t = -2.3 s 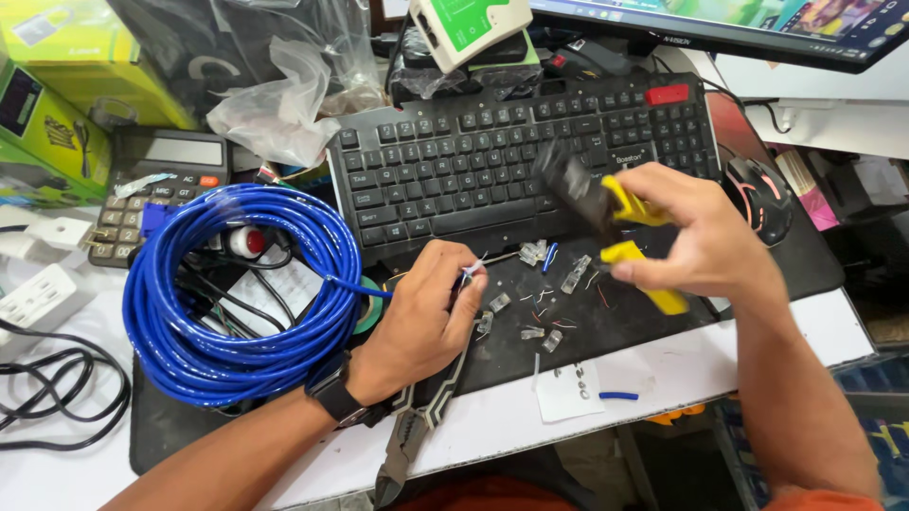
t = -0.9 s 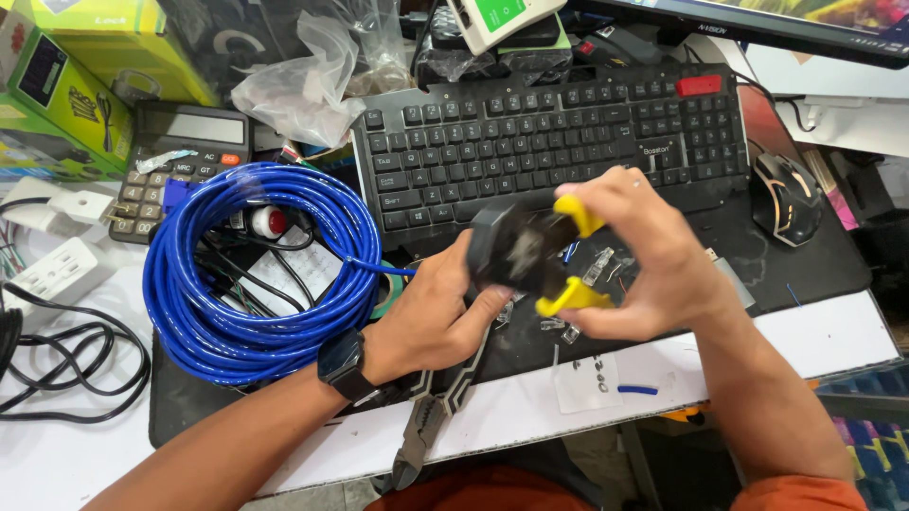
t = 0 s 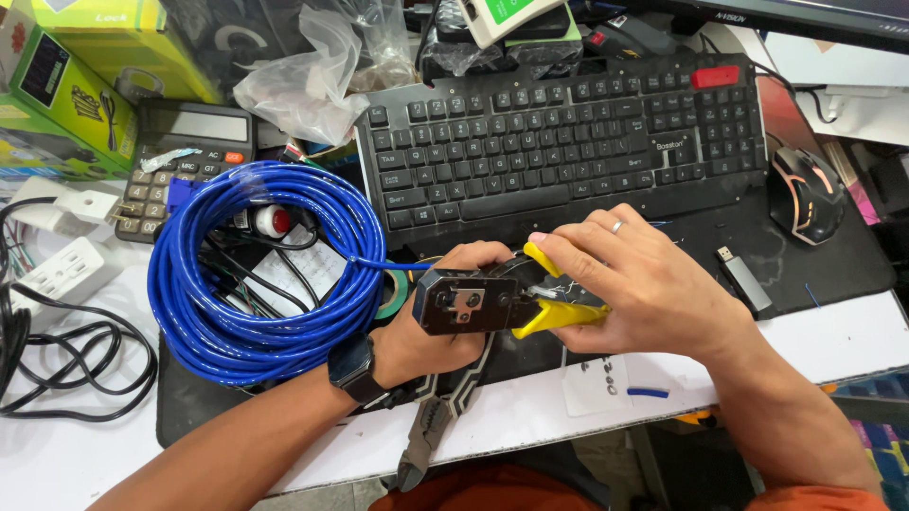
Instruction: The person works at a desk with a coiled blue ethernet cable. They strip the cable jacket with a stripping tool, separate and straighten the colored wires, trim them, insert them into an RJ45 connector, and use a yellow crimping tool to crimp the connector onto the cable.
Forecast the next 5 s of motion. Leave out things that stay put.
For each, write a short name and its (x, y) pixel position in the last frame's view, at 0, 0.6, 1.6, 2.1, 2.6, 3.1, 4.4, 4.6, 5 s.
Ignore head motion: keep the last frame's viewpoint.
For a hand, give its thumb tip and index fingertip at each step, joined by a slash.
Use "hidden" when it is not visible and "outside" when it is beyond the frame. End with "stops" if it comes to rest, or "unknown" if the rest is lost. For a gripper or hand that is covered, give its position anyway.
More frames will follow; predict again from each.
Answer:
yellow-handled crimping tool: (511, 298) (509, 295) (603, 287) (621, 308) (619, 336) stops
coiled blue ethernet cable: (268, 273) (277, 272) (310, 275) (325, 282) (336, 284) stops
left hand: (489, 307)/(513, 270) (491, 306)/(507, 263) (520, 295)/(511, 251) (534, 286)/(527, 259) (548, 298)/(550, 287) stops
right hand: (562, 324)/(539, 237) (565, 316)/(538, 240) (641, 329)/(587, 242) (667, 329)/(599, 260) (578, 297)/(576, 282) (584, 287)/(578, 290) (580, 318)/(570, 311) stops

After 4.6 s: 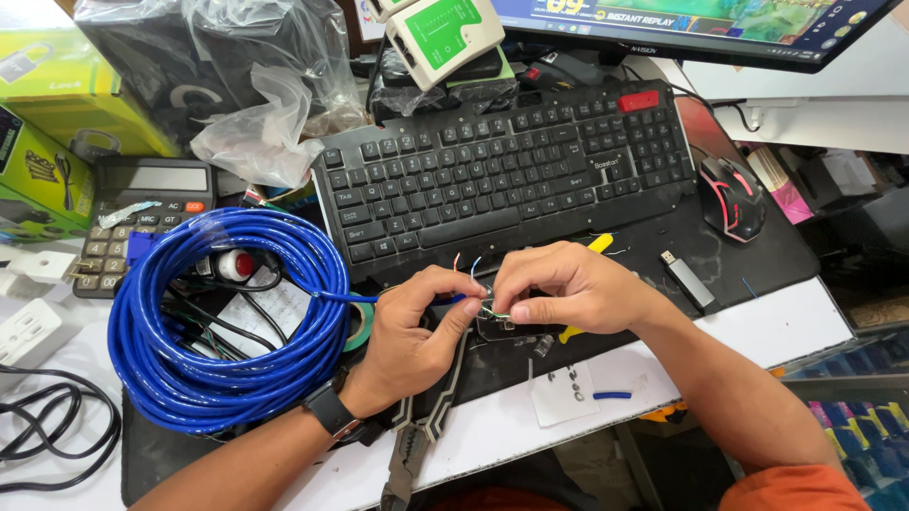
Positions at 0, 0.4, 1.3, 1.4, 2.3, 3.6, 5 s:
left hand: (478, 303)/(475, 290) (480, 306)/(477, 293) (480, 305)/(477, 290) (481, 304)/(476, 289) (491, 317)/(492, 307) (465, 299)/(458, 281) (470, 305)/(459, 309)
right hand: (515, 321)/(503, 315) (517, 323)/(503, 318) (510, 315)/(503, 312) (506, 318)/(499, 313) (508, 307)/(510, 308) (485, 306)/(482, 287) (499, 278)/(488, 288)

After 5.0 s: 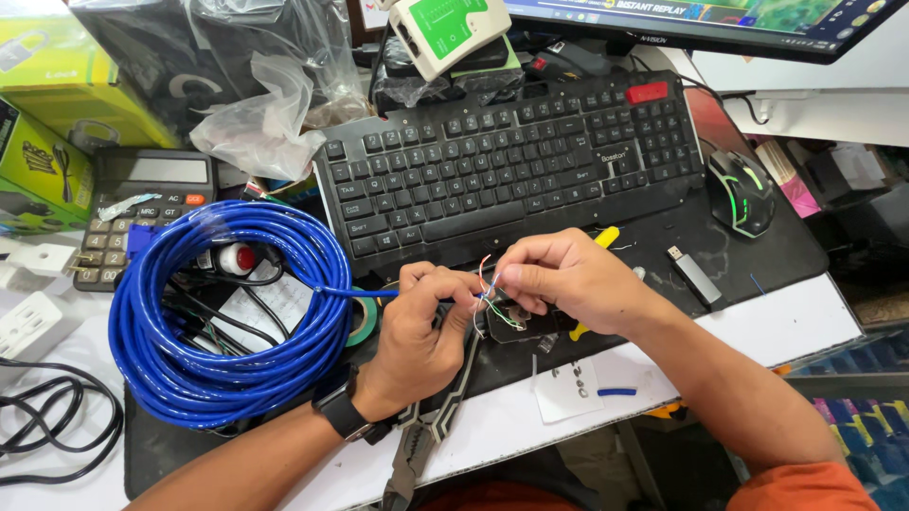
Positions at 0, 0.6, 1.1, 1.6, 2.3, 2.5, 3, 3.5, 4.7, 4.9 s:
coiled blue ethernet cable: (233, 314) (230, 312) (225, 310) (224, 311) (221, 311) (220, 311) (221, 312) (222, 313) (215, 312) (214, 312)
left hand: (480, 298)/(470, 302) (483, 311)/(480, 304) (468, 299)/(467, 297) (469, 303)/(468, 299) (476, 310)/(472, 306) (478, 311)/(475, 307) (478, 308)/(476, 304) (480, 317)/(478, 315) (472, 308)/(471, 307) (468, 303)/(467, 305)
right hand: (509, 271)/(497, 282) (505, 291)/(513, 286) (510, 296)/(496, 286) (519, 310)/(495, 302) (524, 304)/(500, 302) (518, 316)/(501, 308) (506, 308)/(490, 300) (509, 319)/(498, 326) (493, 317)/(487, 307) (495, 319)/(484, 316)

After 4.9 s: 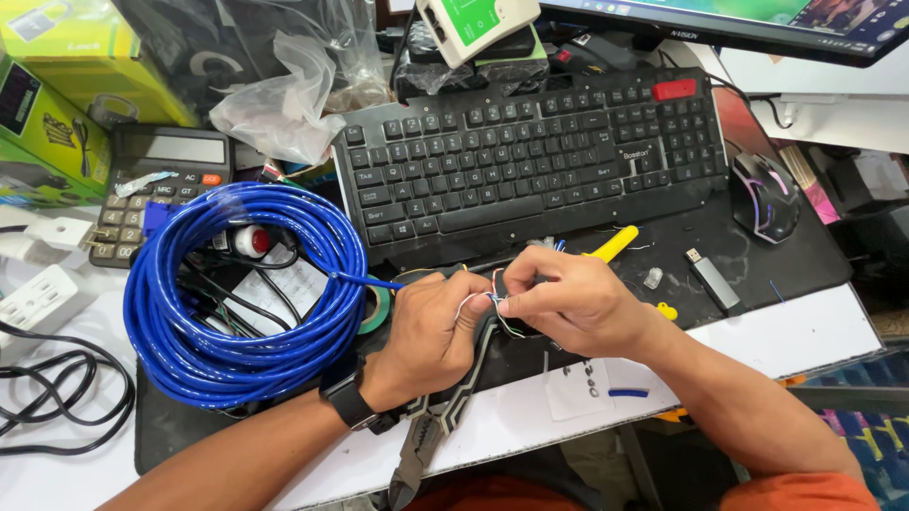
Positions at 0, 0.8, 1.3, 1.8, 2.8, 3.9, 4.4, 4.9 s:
left hand: (490, 296)/(489, 298) (483, 293)/(483, 293) (490, 308)/(495, 300) (492, 324)/(500, 322) (489, 327)/(481, 343) (493, 323)/(485, 335) (488, 312)/(487, 327) (493, 317)/(497, 327)
right hand: (516, 313)/(506, 310) (513, 331)/(517, 310) (543, 284)/(538, 285) (524, 287)/(519, 304) (522, 310)/(528, 302) (527, 328)/(527, 333) (530, 330)/(524, 322) (513, 306)/(519, 305)

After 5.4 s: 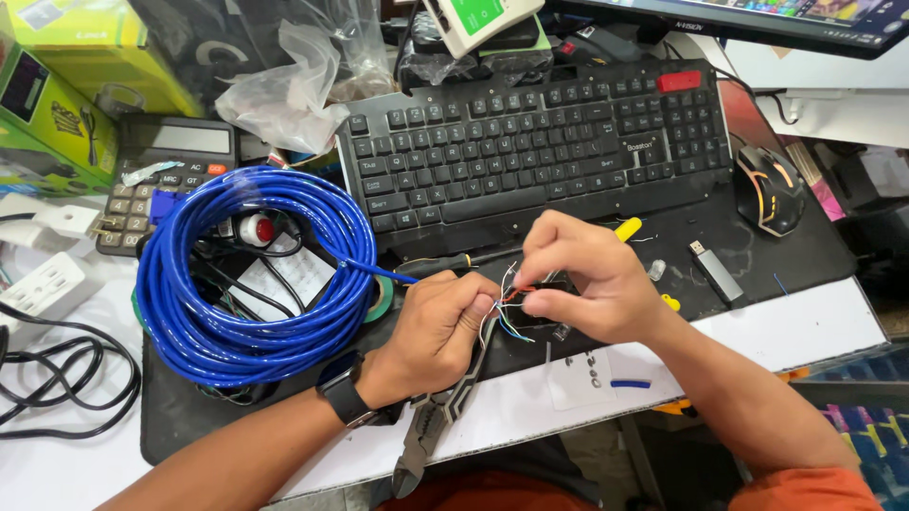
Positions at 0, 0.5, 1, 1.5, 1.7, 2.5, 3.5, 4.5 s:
left hand: (492, 299)/(498, 306) (497, 310)/(500, 306) (492, 294)/(476, 261) (527, 331)/(524, 307) (522, 314)/(517, 300) (492, 310)/(489, 289) (477, 285)/(469, 279) (509, 295)/(476, 259)
right hand: (531, 303)/(522, 282) (524, 253)/(514, 260) (504, 306)/(487, 272) (515, 290)/(500, 279) (516, 283)/(502, 279) (509, 289)/(502, 283) (509, 290)/(497, 288) (511, 287)/(498, 279)

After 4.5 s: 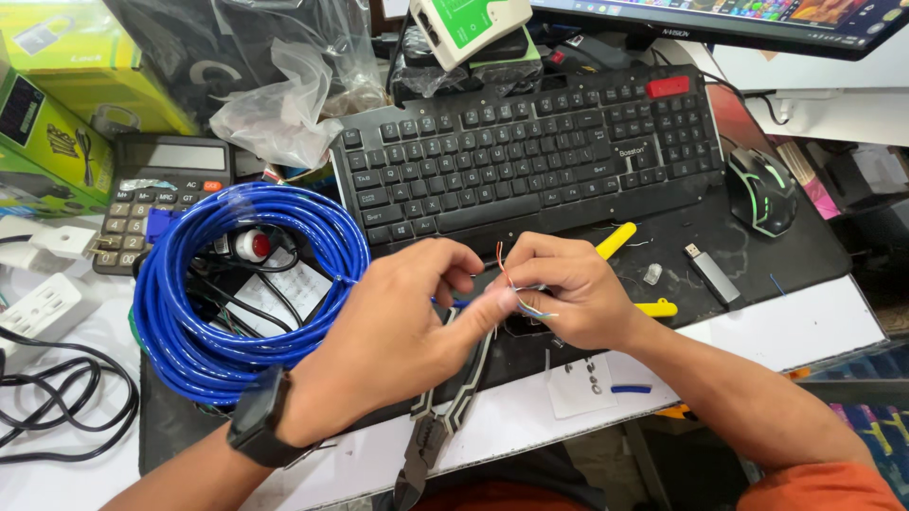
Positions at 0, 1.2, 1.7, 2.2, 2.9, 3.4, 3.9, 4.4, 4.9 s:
left hand: (508, 307)/(475, 273) (529, 234)/(530, 239) (513, 250)/(527, 250) (516, 255)/(523, 256) (535, 284)/(530, 277) (514, 252)/(513, 251) (524, 268)/(519, 266) (521, 274)/(512, 274) (511, 246)/(507, 257)
right hand: (510, 297)/(498, 290) (567, 233)/(549, 212) (540, 246)/(524, 226) (545, 243)/(554, 240) (552, 258)/(558, 253) (567, 282)/(558, 263) (562, 253)/(566, 255) (568, 237)/(565, 248) (534, 277)/(548, 260)

